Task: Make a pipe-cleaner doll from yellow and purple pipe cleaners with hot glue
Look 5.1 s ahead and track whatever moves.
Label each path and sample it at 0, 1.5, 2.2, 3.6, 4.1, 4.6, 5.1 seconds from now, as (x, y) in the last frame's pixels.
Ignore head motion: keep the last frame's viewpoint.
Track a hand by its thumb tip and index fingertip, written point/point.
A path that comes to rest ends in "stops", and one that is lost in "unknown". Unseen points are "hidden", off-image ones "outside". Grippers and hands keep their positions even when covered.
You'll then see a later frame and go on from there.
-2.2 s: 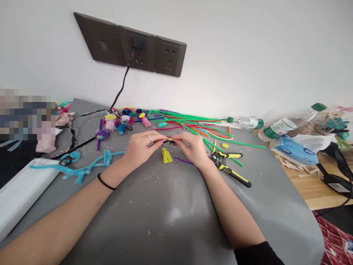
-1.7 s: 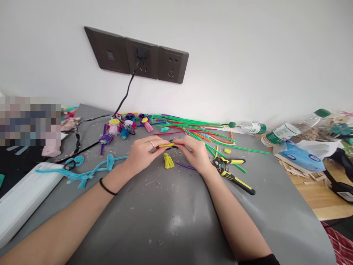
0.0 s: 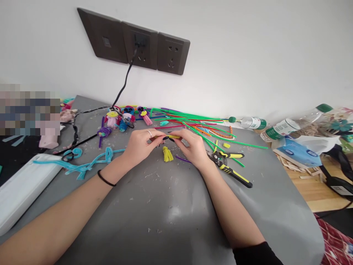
left hand: (164, 135)/(167, 137) (170, 142)/(177, 136) (169, 135)/(167, 132) (166, 137)/(169, 141) (168, 134)/(167, 132) (166, 136)/(167, 139) (164, 135)/(168, 138)
right hand: (174, 138)/(169, 137) (178, 134)/(176, 138) (176, 140)/(168, 135) (171, 140)/(170, 145) (172, 138)/(170, 136) (170, 139)/(173, 140) (172, 139)/(175, 141)

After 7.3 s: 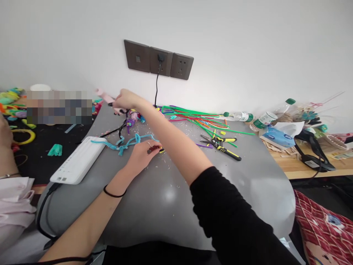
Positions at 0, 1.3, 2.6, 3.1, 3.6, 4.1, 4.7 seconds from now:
short folded yellow pipe cleaner: (162, 151) (153, 159) (152, 159) (151, 159) (152, 159) stops
pink hot glue gun: (109, 100) (171, 149) (168, 149) (168, 149) (168, 149) (170, 149) (172, 147)
left hand: (159, 147)/(161, 148) (146, 155)/(150, 156) stops
right hand: (107, 101)/(119, 104) (174, 158)/(176, 155) (174, 158)/(176, 156) (174, 159)/(175, 156) (176, 159)/(176, 156) (178, 158)/(179, 157) (180, 157)/(179, 156)

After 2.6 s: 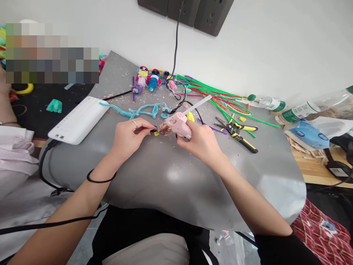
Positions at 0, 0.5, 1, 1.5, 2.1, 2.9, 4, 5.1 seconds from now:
short folded yellow pipe cleaner: (156, 133) (156, 134) (156, 134) (157, 134) (158, 132) (160, 133) (158, 133) (183, 156)
pink hot glue gun: (176, 125) (176, 126) (177, 126) (179, 125) (182, 123) (186, 121) (91, 79) (106, 67)
left hand: (148, 128)/(155, 129) (150, 128)/(155, 130) (151, 128)/(156, 131) (150, 128)/(156, 131) (151, 128)/(156, 132) (150, 128)/(155, 132) (150, 128)/(154, 130) (177, 158)/(183, 144)
right hand: (181, 138)/(183, 136) (181, 138)/(182, 135) (183, 138)/(184, 136) (186, 138)/(187, 137) (188, 137)/(188, 136) (191, 134)/(189, 130) (98, 67)/(101, 70) (184, 162)/(178, 154)

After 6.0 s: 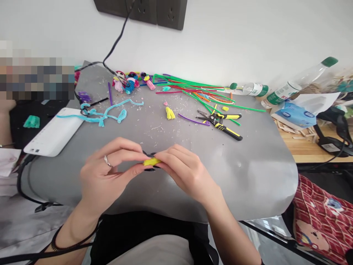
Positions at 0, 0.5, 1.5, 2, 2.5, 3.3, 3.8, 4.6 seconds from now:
short folded yellow pipe cleaner: (151, 161) (154, 158) (150, 109) (161, 97) (160, 84) (162, 89) stops
left hand: (146, 159)/(150, 160) (149, 154)/(155, 155) (147, 110)/(149, 110) (160, 96)/(159, 96) (159, 83)/(158, 87) (159, 89)/(160, 89) stops
right hand: (159, 164)/(150, 162) (159, 160)/(155, 160) (250, 95)/(223, 116) (199, 82)/(192, 80) (180, 83)/(174, 73) (184, 68)/(185, 89) (179, 75)/(181, 87) (180, 75)/(183, 86)

